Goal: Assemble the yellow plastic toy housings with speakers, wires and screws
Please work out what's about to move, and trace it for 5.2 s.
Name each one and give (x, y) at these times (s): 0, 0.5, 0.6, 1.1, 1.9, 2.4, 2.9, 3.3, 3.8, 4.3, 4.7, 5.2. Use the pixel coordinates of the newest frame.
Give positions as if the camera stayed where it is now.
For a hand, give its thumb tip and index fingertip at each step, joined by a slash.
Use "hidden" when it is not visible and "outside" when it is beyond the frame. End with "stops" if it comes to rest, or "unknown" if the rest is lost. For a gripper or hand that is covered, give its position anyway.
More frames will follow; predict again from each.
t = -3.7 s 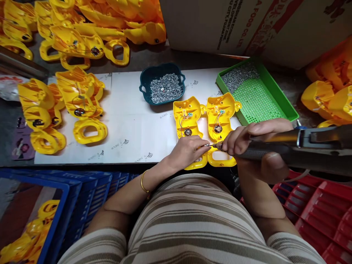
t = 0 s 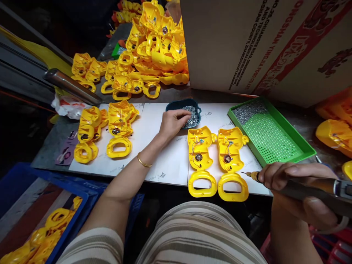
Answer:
grey electric screwdriver: (319, 191) (327, 193) (326, 192) (311, 185) (296, 167) (290, 164) (289, 164) (287, 161) (295, 167) (304, 173) (300, 184) (298, 186)
left hand: (191, 118)/(193, 116) (224, 173)/(228, 163) (224, 173)/(228, 162) (226, 174)/(234, 164) (231, 206)/(236, 184) (231, 199)/(234, 188) (230, 201)/(235, 188) (230, 201)/(232, 189) (229, 198)/(233, 191) (213, 181)/(209, 157) (187, 123)/(189, 117) (185, 117)/(187, 116)
right hand: (310, 199)/(293, 173) (329, 208)/(303, 179) (320, 206)/(299, 179) (302, 193)/(276, 169) (258, 169)/(252, 153) (257, 166)/(251, 151) (260, 166)/(252, 153) (249, 165)/(243, 155) unknown

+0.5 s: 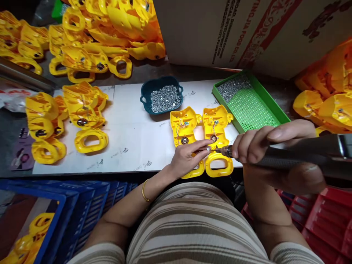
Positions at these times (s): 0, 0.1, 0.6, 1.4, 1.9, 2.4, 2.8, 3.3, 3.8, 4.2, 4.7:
grey electric screwdriver: (308, 155) (307, 155) (291, 150) (277, 134) (271, 132) (270, 132) (268, 130) (276, 135) (284, 140) (279, 151) (277, 154)
left hand: (209, 153)/(212, 142) (209, 153)/(213, 142) (211, 154)/(218, 142) (218, 181)/(222, 162) (217, 176)/(220, 165) (217, 177)/(221, 165) (216, 177)/(218, 167) (216, 175)/(219, 168) (200, 162)/(194, 140) (168, 105)/(169, 98) (165, 98)/(168, 98)
right hand: (308, 171)/(284, 145) (299, 169)/(280, 145) (282, 159)/(257, 139) (240, 143)/(234, 127) (239, 140)/(233, 126) (242, 139)/(233, 127) (231, 140)/(225, 131) unknown

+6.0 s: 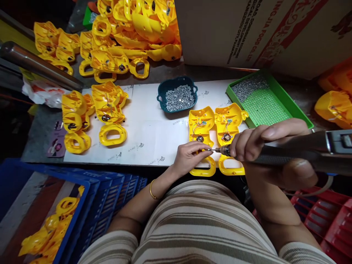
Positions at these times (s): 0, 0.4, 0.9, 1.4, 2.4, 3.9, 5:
grey electric screwdriver: (305, 153) (296, 151) (288, 149) (282, 148) (265, 128) (275, 135) (282, 142)
left hand: (212, 153)/(211, 151) (211, 154)/(211, 153) (212, 155)/(211, 153) (213, 155)/(211, 153) (208, 154)/(196, 130) (203, 146)/(195, 127) (201, 133)/(206, 131)
right hand: (298, 166)/(271, 140) (281, 171)/(256, 143) (276, 168)/(249, 143) (266, 165)/(243, 143) (228, 140)/(223, 126) (267, 153)/(244, 132) (291, 158)/(264, 133)

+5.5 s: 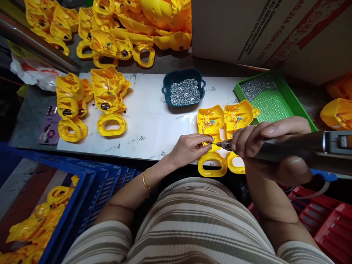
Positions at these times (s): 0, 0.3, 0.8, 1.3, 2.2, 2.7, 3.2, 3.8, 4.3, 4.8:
grey electric screwdriver: (305, 150) (305, 150) (298, 151) (285, 141) (277, 136) (272, 133) outside outside outside outside
yellow toy housing with speaker: (211, 134) (211, 134) (211, 134) (211, 136) (209, 137) (211, 135) (207, 131) (196, 122) (194, 115) (182, 115)
yellow toy housing with speaker: (239, 127) (239, 127) (239, 127) (239, 127) (239, 127) (239, 127) (261, 134) (250, 148) (272, 153) (249, 153)
blue hot glue gun: (325, 175) (325, 175) (325, 175) (325, 175) (325, 175) (325, 175) (325, 175) (325, 175) (325, 175) outside
left hand: (210, 145)/(214, 142) (212, 148)/(215, 144) (213, 151)/(214, 153) (210, 150)/(198, 123) (211, 149)/(205, 124) (211, 149)/(207, 125) (235, 181)/(245, 163) (194, 156)/(204, 162) (206, 165)/(221, 139) (197, 155)/(214, 137)
right hand: (293, 167)/(275, 139) (301, 169)/(275, 138) (285, 166)/(262, 144) (265, 157)/(245, 135) unknown

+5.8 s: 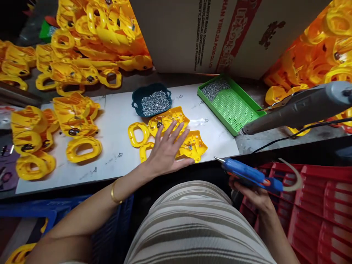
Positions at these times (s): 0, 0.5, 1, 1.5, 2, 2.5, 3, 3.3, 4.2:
blue hot glue gun: (252, 177) (237, 155) (234, 156) (235, 155) (235, 155) (235, 156) (236, 159) (239, 144) (212, 125)
left hand: (192, 159)/(190, 130) (202, 158)/(196, 131) (203, 158)/(197, 131) (204, 158)/(198, 131) (204, 159)/(198, 131) (204, 158)/(198, 132) (203, 159)/(197, 131) (202, 161)/(195, 132) (190, 126)/(182, 106)
right hand: (239, 178)/(235, 173) (231, 170)/(224, 165) (229, 168)/(224, 166) (229, 169)/(225, 169) (229, 169)/(228, 173) (229, 170)/(227, 171) (235, 170)/(229, 176) (233, 159)/(226, 156) (207, 133)/(206, 140)

